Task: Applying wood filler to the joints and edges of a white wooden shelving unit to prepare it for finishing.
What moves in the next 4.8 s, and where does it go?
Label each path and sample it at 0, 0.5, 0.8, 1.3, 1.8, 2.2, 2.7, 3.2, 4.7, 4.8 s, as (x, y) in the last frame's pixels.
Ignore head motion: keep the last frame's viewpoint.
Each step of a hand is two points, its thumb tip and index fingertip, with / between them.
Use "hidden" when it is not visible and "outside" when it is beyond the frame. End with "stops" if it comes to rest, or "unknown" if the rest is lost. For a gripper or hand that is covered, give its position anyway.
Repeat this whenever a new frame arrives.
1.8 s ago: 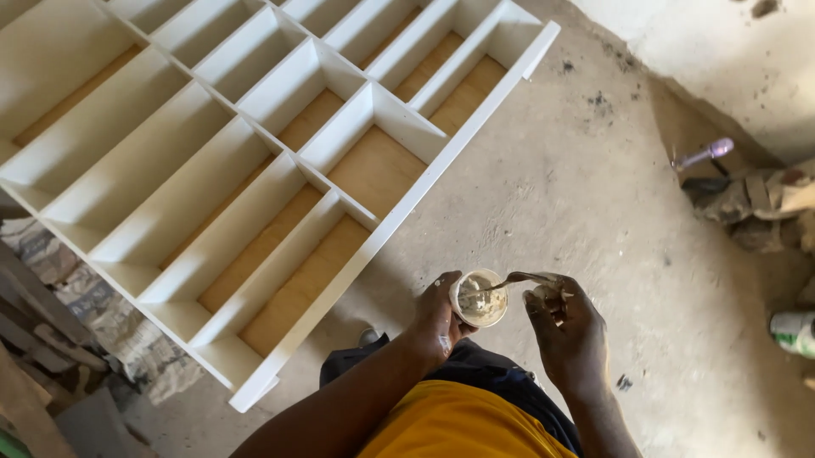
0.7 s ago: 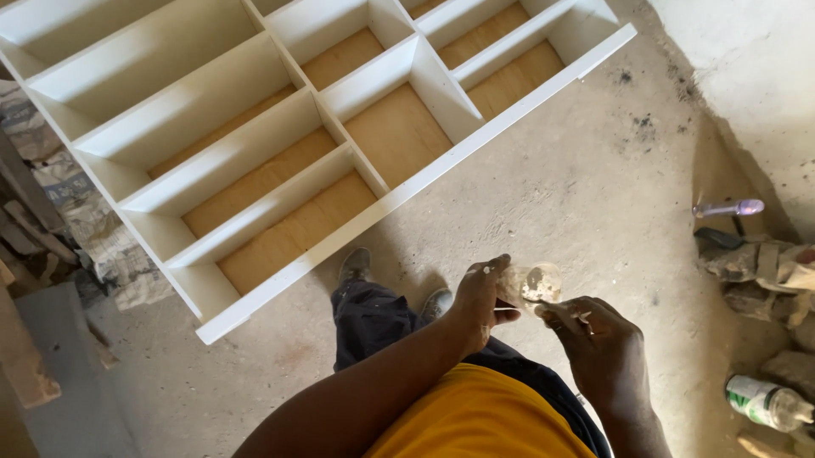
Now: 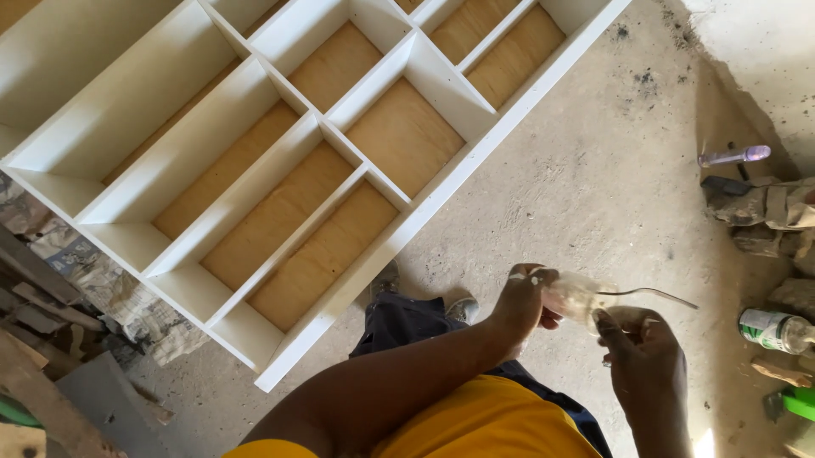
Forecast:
small clear plastic cup of wood filler: (576, 299) (591, 315) (585, 316) (579, 326) (565, 325) (550, 306) (553, 316) (565, 314) (547, 247) (547, 246)
metal fork: (643, 291) (656, 298) (641, 309) (614, 360) (589, 363) (597, 321) (595, 312) (615, 322) (548, 220) (546, 219)
left hand: (552, 273)/(550, 275) (565, 285)/(564, 281) (573, 285)/(568, 277) (589, 305)/(567, 279) (569, 311)/(558, 295) (559, 281)/(544, 272) (553, 295)/(538, 282) (565, 302)/(544, 277) (537, 242)/(534, 238) (535, 239)/(534, 235)
right hand: (599, 316)/(610, 316) (611, 329)/(641, 310) (591, 332)/(596, 319) (574, 338)/(568, 350) (550, 333)/(551, 351) (552, 313)/(549, 312) (554, 325)/(551, 337) (557, 323)/(544, 342) (557, 248)/(567, 245) (559, 245)/(566, 243)

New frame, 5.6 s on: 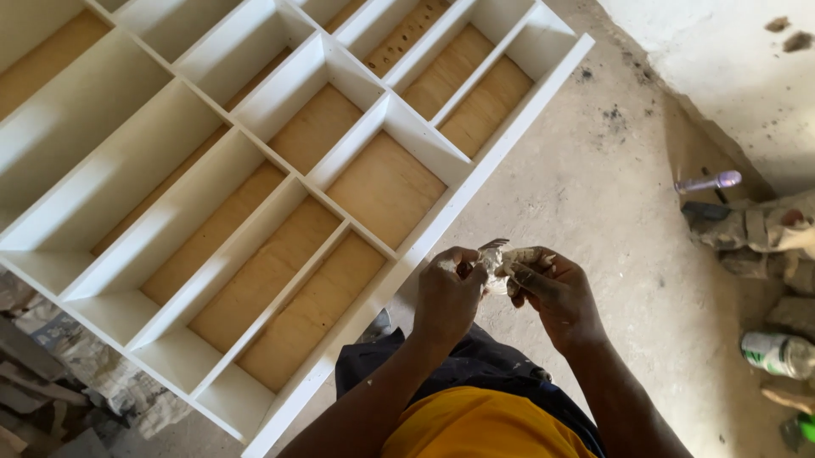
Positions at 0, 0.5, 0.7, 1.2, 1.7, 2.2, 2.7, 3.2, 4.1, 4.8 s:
small clear plastic cup of wood filler: (494, 270) (519, 232) (520, 232) (515, 240) (478, 273) (415, 285) (409, 266) (407, 270) (413, 266) (418, 267)
metal fork: (490, 248) (509, 215) (506, 215) (500, 230) (467, 270) (411, 289) (404, 268) (403, 259) (410, 255) (415, 256)
left hand: (480, 271)/(479, 263) (507, 236)/(498, 231) (511, 233)/(502, 231) (512, 240)/(500, 241) (469, 279)/(470, 282) (411, 291)/(410, 291) (404, 276)/(404, 276) (403, 279)/(401, 278) (409, 274)/(407, 275) (414, 275)/(412, 275)
right hand: (512, 270)/(507, 261) (528, 232)/(521, 225) (522, 229)/(518, 226) (523, 242)/(512, 240) (490, 272)/(497, 277) (439, 239)/(443, 244) (432, 234)/(435, 232) (423, 235)/(428, 236) (434, 225)/(440, 226) (424, 238)/(434, 240)

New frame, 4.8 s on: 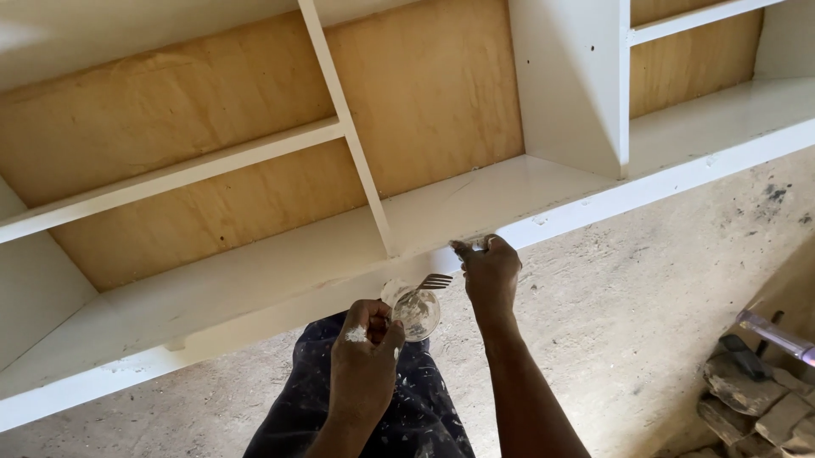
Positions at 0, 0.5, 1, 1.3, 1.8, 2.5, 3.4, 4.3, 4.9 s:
small clear plastic cup of wood filler: (415, 313) (412, 315) (413, 319) (416, 321) (407, 316) (413, 311) (545, 355) outside outside
metal fork: (423, 288) (419, 289) (421, 292) (425, 294) (418, 290) (422, 280) (566, 332) outside outside
left hand: (398, 326)/(395, 321) (394, 328)/(390, 325) (396, 332)/(393, 328) (399, 333)/(394, 332) (389, 328)/(386, 326) (393, 323)/(389, 318) (535, 364)/(527, 354) outside outside
right hand: (453, 243)/(466, 257) (493, 230)/(500, 241) (498, 251)/(499, 247) (476, 233)/(483, 240) (487, 227)/(489, 239) (517, 232)/(522, 256) (588, 369)/(574, 403) outside outside

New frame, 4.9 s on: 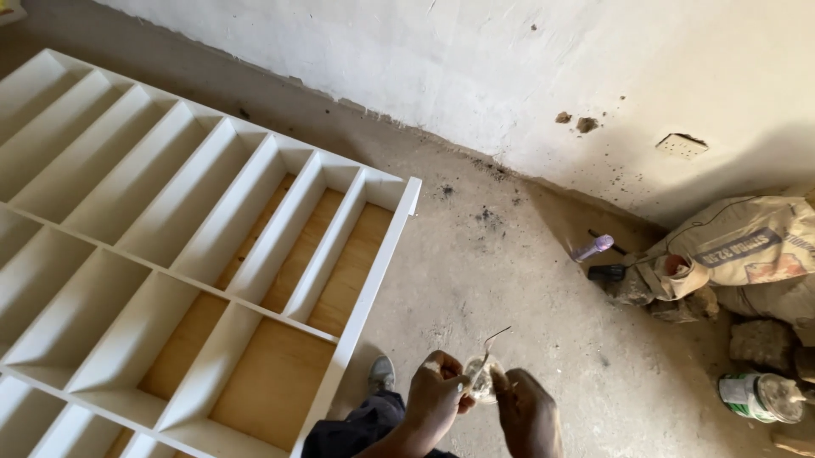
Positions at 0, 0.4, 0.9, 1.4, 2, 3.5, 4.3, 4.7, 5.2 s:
small clear plastic cup of wood filler: (483, 379) (461, 279) (435, 240) (454, 204) (476, 130) (352, 38) (380, 46) (443, 59) (517, 80)
metal fork: (488, 345) (471, 252) (438, 213) (455, 180) (467, 110) (340, 32) (371, 43) (430, 57) (511, 85)
left hand: (470, 381)/(462, 377) (447, 284)/(443, 277) (421, 247)/(416, 240) (443, 208)/(439, 205) (465, 136)/(459, 135) (353, 44)/(348, 49) (385, 51)/(379, 58) (452, 65)/(444, 74) (531, 82)/(524, 93)
right hand: (493, 378)/(500, 400) (477, 288)/(478, 307) (452, 228)/(453, 222) (498, 181)/(495, 210) (490, 116)/(504, 138) (358, 6)/(356, 7) (383, 15)/(396, 13) (440, 32)/(442, 31) (510, 47)/(518, 44)

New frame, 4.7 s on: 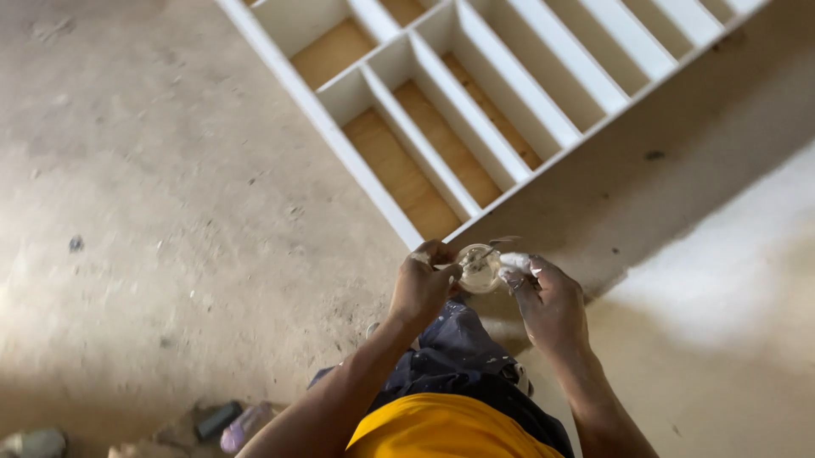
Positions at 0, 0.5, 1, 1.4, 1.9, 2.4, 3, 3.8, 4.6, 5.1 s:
small clear plastic cup of wood filler: (479, 267) (344, 337) (382, 312) (360, 329) (330, 374) (275, 417) outside outside (232, 394) (234, 401)
metal fork: (492, 247) (335, 310) (368, 283) (342, 304) (306, 355) (248, 400) outside outside (224, 392) (223, 404)
left hand: (457, 270)/(457, 257) (331, 343)/(330, 327) (369, 318)/(364, 305) (352, 336)/(346, 326) (328, 376)/(322, 368) (278, 415)/(275, 409) outside outside (237, 402)/(242, 397) (233, 433)/(242, 406)
right hand: (512, 269)/(515, 279) (394, 340)/(390, 357) (429, 300)/(431, 307) (408, 276)/(404, 286) (347, 330)/(370, 344) (280, 377)/(317, 378) outside (101, 422)/(123, 395) (240, 380)/(246, 379) (221, 384)/(225, 371)

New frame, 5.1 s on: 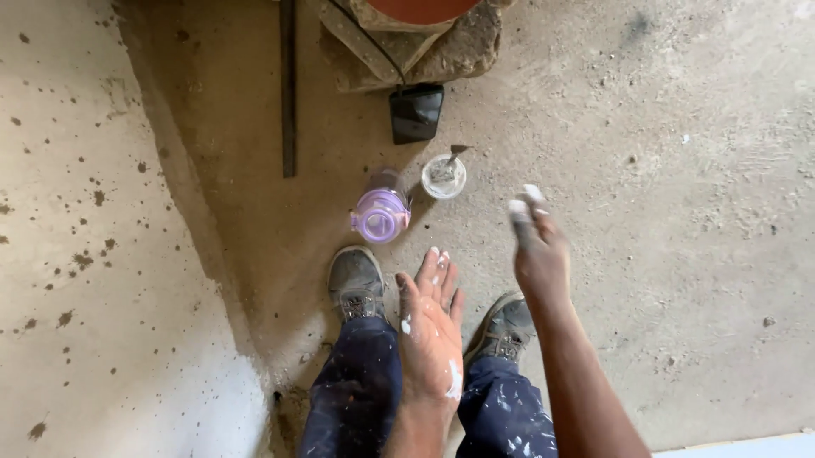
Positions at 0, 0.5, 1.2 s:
left hand: (400, 277)/(438, 244) (517, 303)/(534, 294) (559, 326)/(559, 306)
right hand: (513, 208)/(524, 193) (516, 305)/(506, 300) (546, 322)/(537, 340)

